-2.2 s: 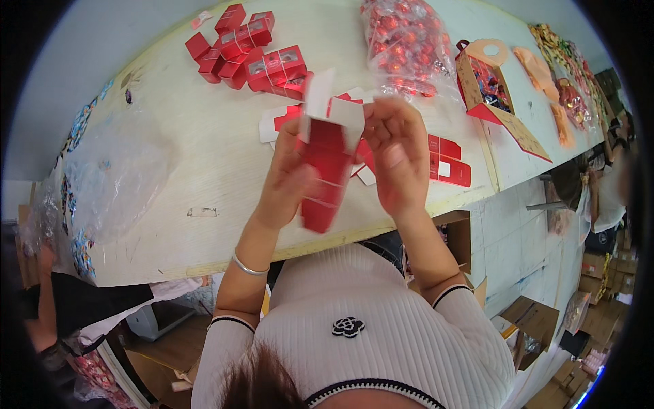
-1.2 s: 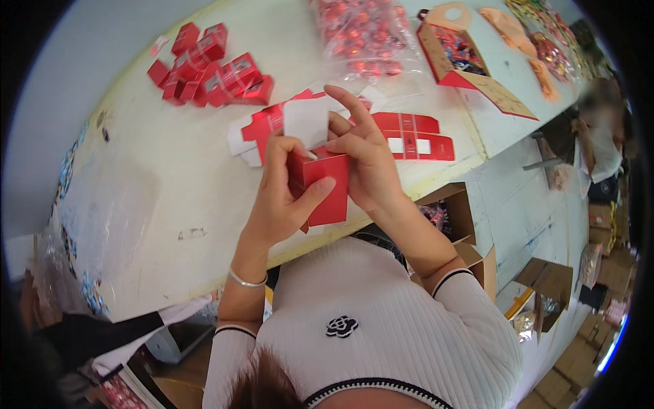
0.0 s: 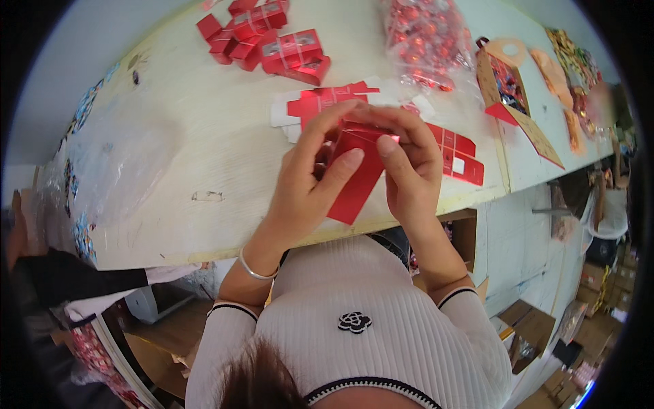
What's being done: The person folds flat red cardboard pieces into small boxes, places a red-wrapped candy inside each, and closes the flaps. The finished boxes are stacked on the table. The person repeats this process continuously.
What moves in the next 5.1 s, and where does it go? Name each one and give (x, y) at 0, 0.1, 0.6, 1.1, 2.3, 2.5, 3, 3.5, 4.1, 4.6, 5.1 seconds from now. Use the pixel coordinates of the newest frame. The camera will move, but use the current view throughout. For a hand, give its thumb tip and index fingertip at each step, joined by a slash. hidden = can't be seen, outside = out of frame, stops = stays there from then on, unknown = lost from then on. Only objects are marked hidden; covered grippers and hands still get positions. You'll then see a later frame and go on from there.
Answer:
small red cardboard box: (356, 172) (353, 170) (367, 137) (301, 155) (328, 135) (330, 136) (323, 143) (332, 173) (329, 169) (333, 172) (325, 172)
red-wrapped round candy: hidden hidden hidden hidden (355, 111) (341, 122) (335, 142) (327, 165) hidden hidden hidden
left hand: (357, 151)/(348, 108) (353, 150)/(348, 113) (360, 171)/(317, 106) (246, 143)/(297, 134) (278, 129)/(321, 118) (282, 131)/(319, 122) (282, 128)/(331, 111) (336, 198)/(310, 131) (346, 166)/(318, 130) (353, 170)/(327, 111) (345, 157)/(311, 97)
right hand: (382, 140)/(373, 112) (377, 142)/(366, 122) (370, 156)/(387, 108) (425, 95)/(428, 85) (346, 130)/(353, 85) (344, 131)/(343, 99) (329, 144)/(358, 63) (403, 156)/(389, 87) (373, 134)/(336, 131) (353, 140)/(339, 119) (343, 153)/(326, 128)

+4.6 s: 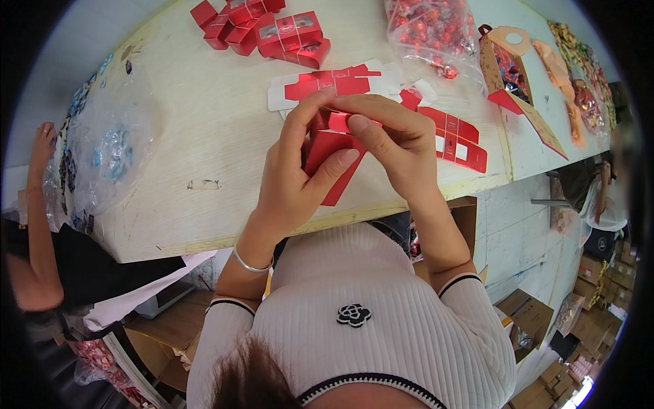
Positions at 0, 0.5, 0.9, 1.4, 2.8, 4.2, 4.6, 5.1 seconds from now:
small red cardboard box: (333, 155) (324, 156) (240, 64) outside stops
small red cardboard box: (331, 83) (331, 83) (331, 83) (336, 94) (335, 156) (355, 152) (351, 141) (352, 147)
left hand: (354, 154)/(325, 93) (345, 139)/(309, 78) (259, 52)/(243, 35) (348, 88)/(338, 64) (294, 168)/(358, 133) (363, 152)/(357, 117) (358, 142)/(339, 100) (362, 143)/(352, 90)
right hand: (353, 122)/(339, 100) (343, 135)/(324, 110) (430, 111)/(426, 92) (364, 121)/(367, 98) (387, 122)/(379, 93) (389, 110)/(383, 85) (388, 122)/(379, 105) (381, 123)/(368, 99)

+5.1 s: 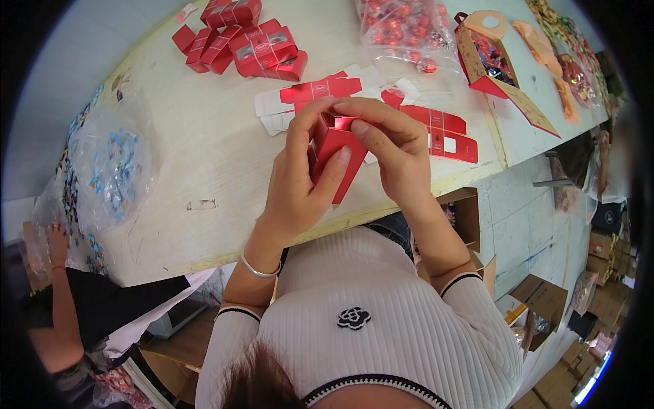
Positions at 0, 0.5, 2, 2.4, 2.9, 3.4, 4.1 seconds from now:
small red cardboard box: (337, 155) (332, 163) (333, 116) (338, 120) (345, 116) (374, 135) (357, 162)
left hand: (342, 150)/(325, 100) (327, 144)/(318, 116) (307, 126)/(330, 117) (310, 131)/(334, 125) (313, 129)/(349, 112) (343, 149)/(333, 115) (367, 169)/(346, 131)
right hand: (357, 129)/(341, 108) (341, 140)/(335, 118) (370, 145)/(372, 90) (365, 143)/(373, 118) (342, 130)/(368, 103) (394, 119)/(385, 91) (386, 144)/(372, 131)

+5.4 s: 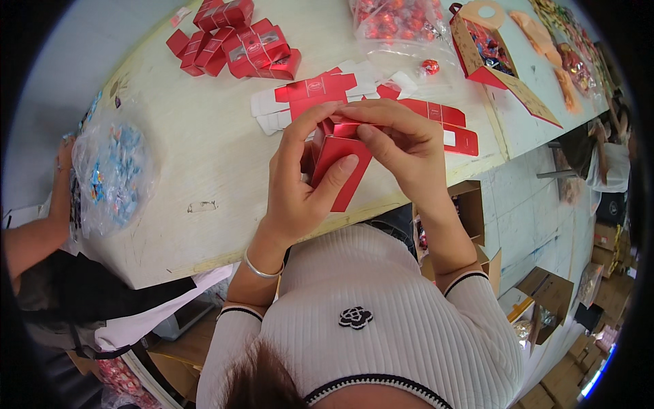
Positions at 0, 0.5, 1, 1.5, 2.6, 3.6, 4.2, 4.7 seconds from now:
small red cardboard box: (338, 164) (339, 152) (200, 70) (274, 2) stops
small red cardboard box: (315, 92) (315, 92) (315, 92) (326, 106) (316, 106) (327, 115) (348, 155) (341, 153)
left hand: (351, 158)/(329, 107) (356, 144)/(336, 111) (231, 69)/(208, 58) (333, 135)/(330, 83) (317, 128)/(295, 76) (359, 140)/(297, 81) (346, 145)/(334, 106) (337, 146)/(305, 100)
right hand: (363, 133)/(349, 113) (373, 127)/(357, 115) (393, 114)/(390, 102) (360, 121)/(352, 104) (333, 127)/(346, 95) (327, 130)/(367, 64) (371, 118)/(358, 115) (369, 118)/(355, 92)

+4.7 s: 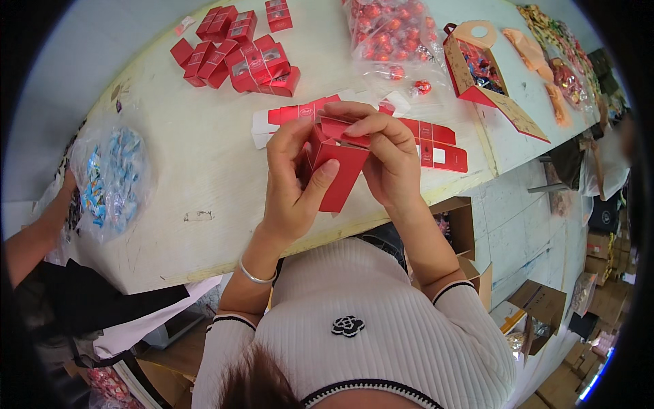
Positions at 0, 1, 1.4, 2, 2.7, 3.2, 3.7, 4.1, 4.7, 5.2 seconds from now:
small red cardboard box: (335, 169) (337, 189) (339, 190) (305, 153) (289, 137) (289, 142) (281, 143) (279, 129) (278, 126) (311, 114)
red-wrapped round candy: (395, 73) (395, 73) (395, 73) (395, 73) (395, 73) (395, 73) (395, 73) (395, 73) (397, 76) (447, 102)
red-wrapped round candy: (421, 88) (421, 88) (421, 88) (421, 88) (421, 88) (421, 88) (421, 88) (421, 88) (428, 109) (437, 145)
left hand: (332, 162)/(303, 117) (335, 174)/(318, 120) (339, 171)/(334, 126) (301, 128)/(292, 93) (279, 118)/(276, 96) (278, 125)/(272, 97) (268, 121)/(266, 102) (246, 106)/(253, 99) (223, 119)/(268, 103) (273, 131)/(289, 99)
right hand: (362, 136)/(350, 112) (351, 142)/(339, 126) (357, 148)/(349, 134) (307, 107)/(301, 101) (293, 102)/(283, 92) (301, 98)/(284, 94) (287, 121)/(278, 108) (287, 130)/(279, 101) (402, 87)/(408, 80) (454, 116)/(453, 89)

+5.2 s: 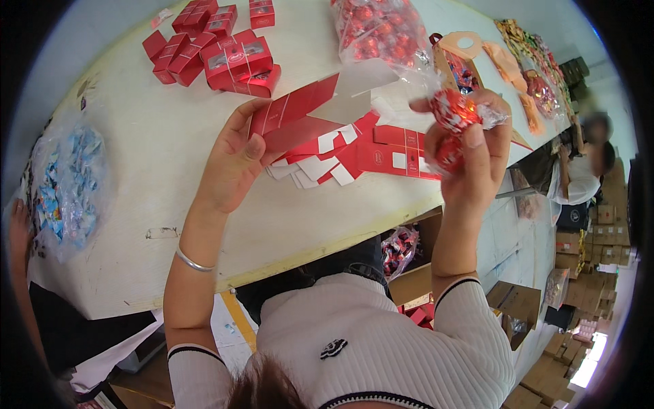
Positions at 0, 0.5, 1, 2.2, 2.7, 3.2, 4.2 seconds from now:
small red cardboard box: (294, 118) (312, 118) (315, 124) (284, 144) (273, 144) (273, 147) (236, 17)
red-wrapped round candy: (454, 108) (346, 85) hidden hidden hidden hidden hidden
red-wrapped round candy: (450, 153) (431, 121) (405, 85) hidden hidden hidden hidden
left hand: (256, 132)/(271, 99) (292, 150)/(285, 114) (300, 153)/(290, 116) (291, 146)/(277, 119) (281, 137)/(255, 110) (279, 133)/(244, 91) (240, 109)/(237, 103)
right hand: (466, 124)/(465, 96) (370, 78)/(380, 73) (411, 88)/(442, 49) (294, 110)/(275, 86) (282, 111)/(263, 103) (281, 114)/(265, 100) (219, 45)/(228, 33)

